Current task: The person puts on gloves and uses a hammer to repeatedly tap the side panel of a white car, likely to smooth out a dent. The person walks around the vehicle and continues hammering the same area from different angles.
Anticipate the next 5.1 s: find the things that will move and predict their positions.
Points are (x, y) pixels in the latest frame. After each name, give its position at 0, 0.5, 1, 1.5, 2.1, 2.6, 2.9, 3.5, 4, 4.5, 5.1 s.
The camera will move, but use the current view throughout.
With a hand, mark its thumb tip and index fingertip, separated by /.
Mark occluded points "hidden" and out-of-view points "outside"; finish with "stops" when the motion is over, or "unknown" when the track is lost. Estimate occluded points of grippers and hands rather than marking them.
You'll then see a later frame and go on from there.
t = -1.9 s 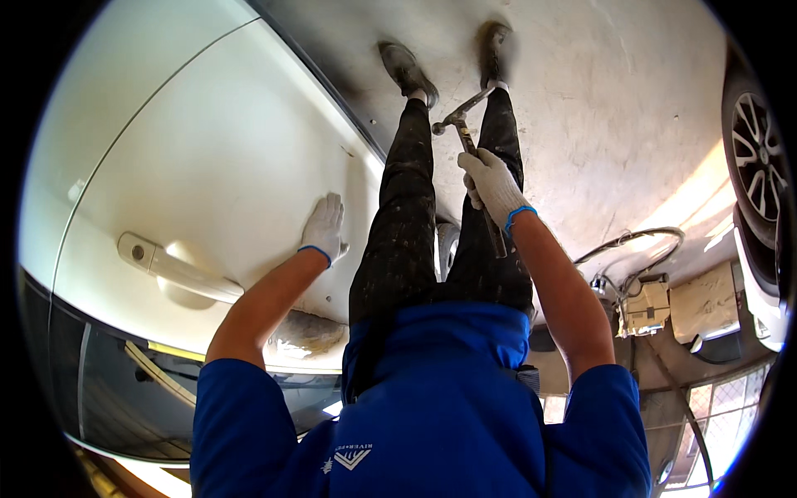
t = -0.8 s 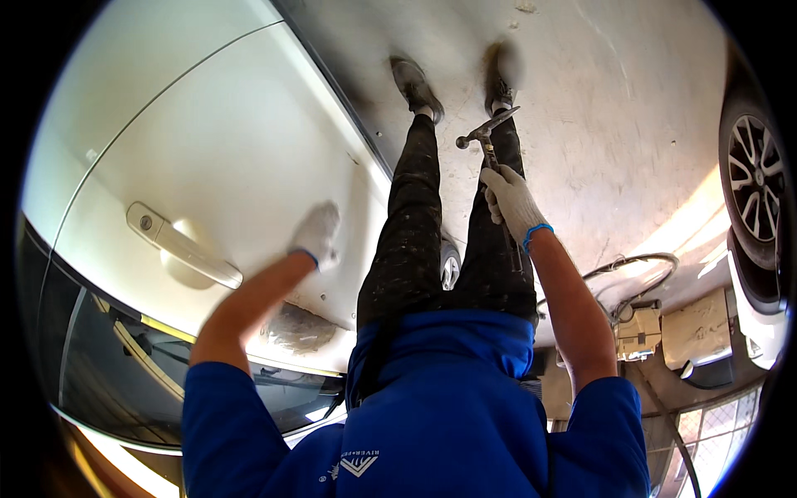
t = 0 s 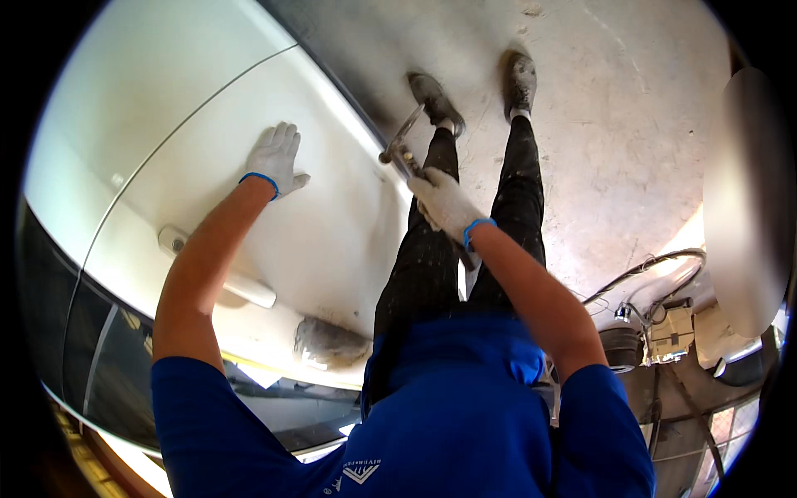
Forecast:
metal pick hammer: (410, 169) (435, 167) (468, 182) (485, 221) (469, 164) (367, 115) (365, 115) (370, 142) (354, 158) (355, 159) (345, 158)
left hand: (304, 176)/(293, 133) (294, 161)/(277, 121) (343, 193)/(325, 155) (358, 281)/(339, 252) (318, 326)/(289, 331) (328, 275)/(302, 291) (338, 240)/(312, 267) (342, 172)/(311, 166) (355, 185)/(325, 177) (361, 192)/(333, 183) unknown
right hand: (413, 184)/(418, 196) (437, 185)/(447, 194) (468, 196)/(476, 205) (483, 242)/(490, 244) (466, 176)/(476, 182) (374, 127)/(381, 133) (370, 121)/(366, 133) (373, 152)/(381, 153) (363, 170)/(369, 171) (357, 174)/(359, 172) (347, 170)/(352, 166)

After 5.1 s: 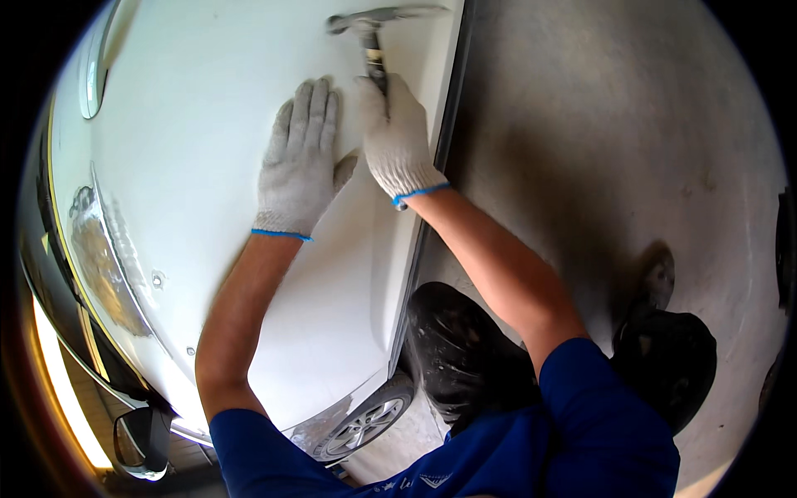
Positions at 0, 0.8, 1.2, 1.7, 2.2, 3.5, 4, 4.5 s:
metal pick hammer: (376, 68) (394, 58) (382, 46) (388, 45) (415, 31) (389, 75) (392, 75) (394, 56)
right hand: (359, 80)/(374, 96) (359, 70)/(374, 87) (360, 56)/(374, 73) (357, 56)/(372, 70) (396, 36)/(401, 62) (355, 85)/(375, 98) (352, 85)/(371, 97) (353, 72)/(369, 87)

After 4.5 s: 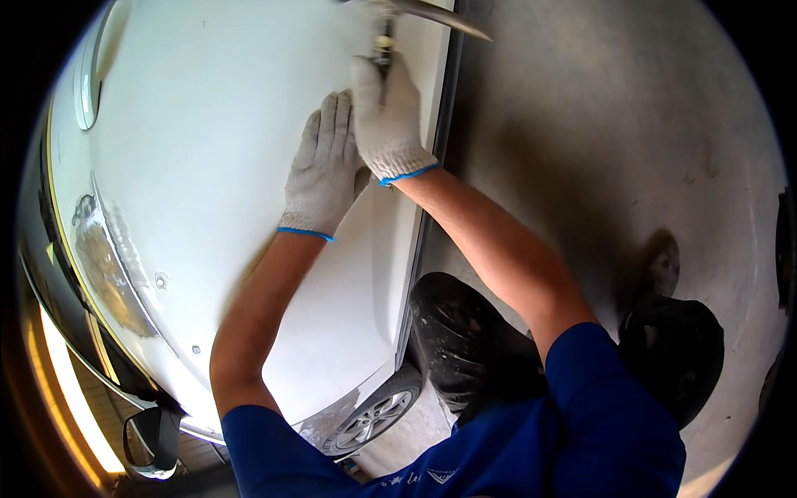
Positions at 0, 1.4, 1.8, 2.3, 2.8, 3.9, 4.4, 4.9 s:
metal pick hammer: (384, 52) (411, 35) (395, 55) (361, 93) (379, 102) (342, 88) (344, 81) (403, 59)
left hand: (368, 164)/(357, 109) (312, 59)/(259, 9) (353, 129)/(330, 66) (348, 168)/(325, 106) (350, 197)/(328, 135) (352, 197)/(338, 142) (353, 197)/(341, 145) (323, 142)/(290, 83)
right hand: (343, 70)/(360, 84) (388, 43)/(397, 68) (371, 65)/(382, 89) (346, 107)/(362, 126) (337, 116)/(358, 127) (329, 102)/(352, 108) (336, 88)/(357, 97) (369, 70)/(387, 91)

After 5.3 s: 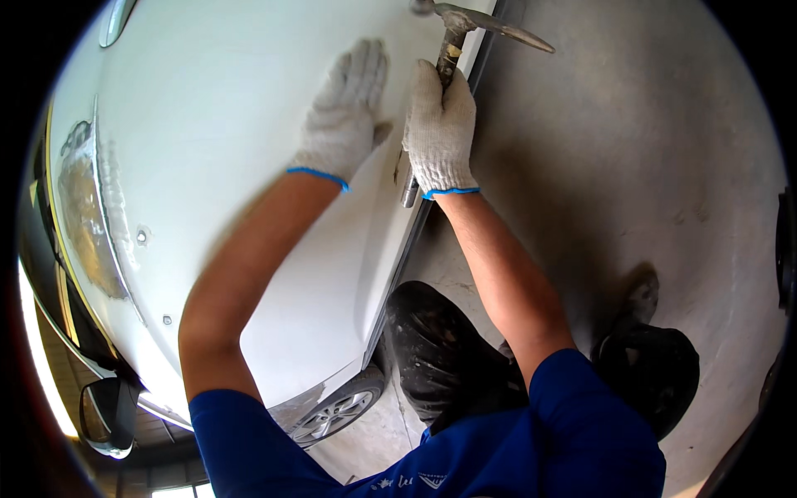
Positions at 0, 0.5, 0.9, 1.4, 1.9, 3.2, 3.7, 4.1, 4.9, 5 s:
metal pick hammer: (448, 62) (429, 82) (425, 95) (382, 89) (382, 83) (381, 63) (433, 48) (434, 62) (398, 103) (366, 103)
left hand: (387, 119)/(382, 52) (364, 123)/(343, 52) (317, 101)/(274, 32) (357, 186)/(350, 121) (359, 190)/(352, 123) (363, 192)/(359, 128) (340, 75)/(297, 6) (362, 162)/(354, 90) (361, 206)/(358, 145) (359, 205)/(357, 146)
right hand: (421, 65)/(425, 88) (400, 94)/(408, 117) (393, 111)/(405, 131) (375, 103)/(380, 115) (372, 89)/(376, 107) (367, 71)/(380, 90) (416, 55)/(417, 81) (411, 64)/(417, 91) (363, 114)/(376, 128) (352, 114)/(368, 127)

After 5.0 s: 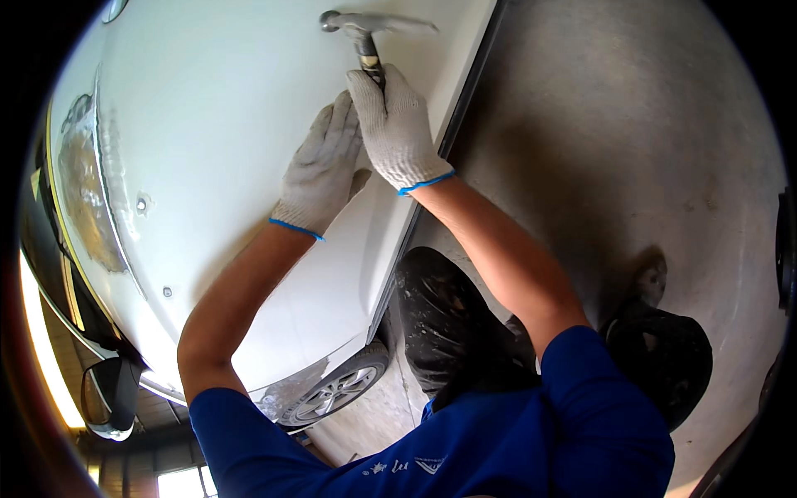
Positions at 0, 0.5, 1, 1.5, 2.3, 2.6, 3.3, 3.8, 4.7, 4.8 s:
metal pick hammer: (371, 65) (365, 74) (351, 84) (362, 66) (360, 80) (400, 65) (456, 44) (462, 50) (428, 51) (420, 77)
left hand: (364, 172)/(362, 111) (366, 168)/(366, 111) (366, 164)/(367, 114) (366, 172)/(367, 116) (367, 166)/(372, 116) (362, 160)/(359, 106) (337, 94)/(301, 22) (308, 95)/(263, 30) (332, 286)/(322, 279) (333, 295)/(321, 288)
right hand: (357, 74)/(373, 89) (348, 84)/(365, 94) (343, 93)/(355, 96) (354, 74)/(369, 86) (344, 91)/(362, 93) (370, 73)/(380, 84) (423, 52)/(423, 71) (427, 58)/(428, 81) (410, 35)/(439, 81) (410, 66)/(434, 109)

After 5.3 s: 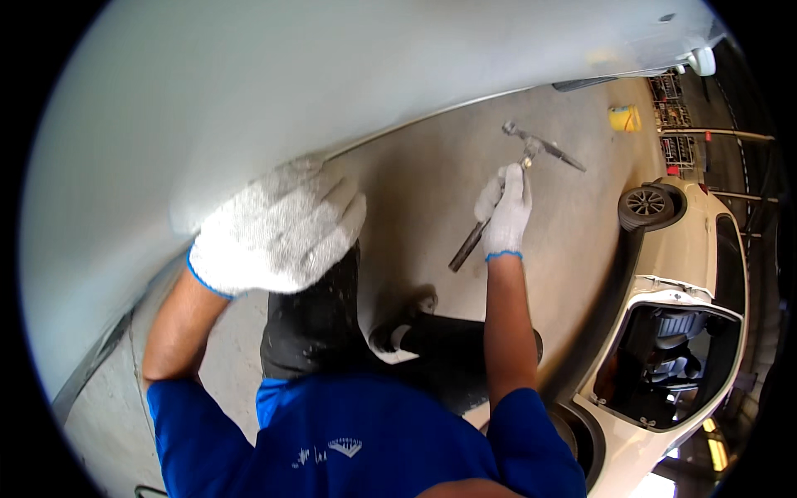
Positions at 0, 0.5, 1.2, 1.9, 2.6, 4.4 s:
metal pick hammer: (524, 164) (524, 205) (567, 161) (558, 130) (549, 122) (545, 128)
left hand: (333, 225)/(350, 206) (342, 230)/(360, 208) (343, 186)/(358, 176) (562, 75)/(617, 64) (536, 89)/(581, 83) unknown
right hand: (515, 165)/(504, 177) (515, 202)/(506, 216) (559, 156)/(545, 156) (557, 126)/(545, 122) (551, 121)/(531, 114) (555, 123)/(536, 116)

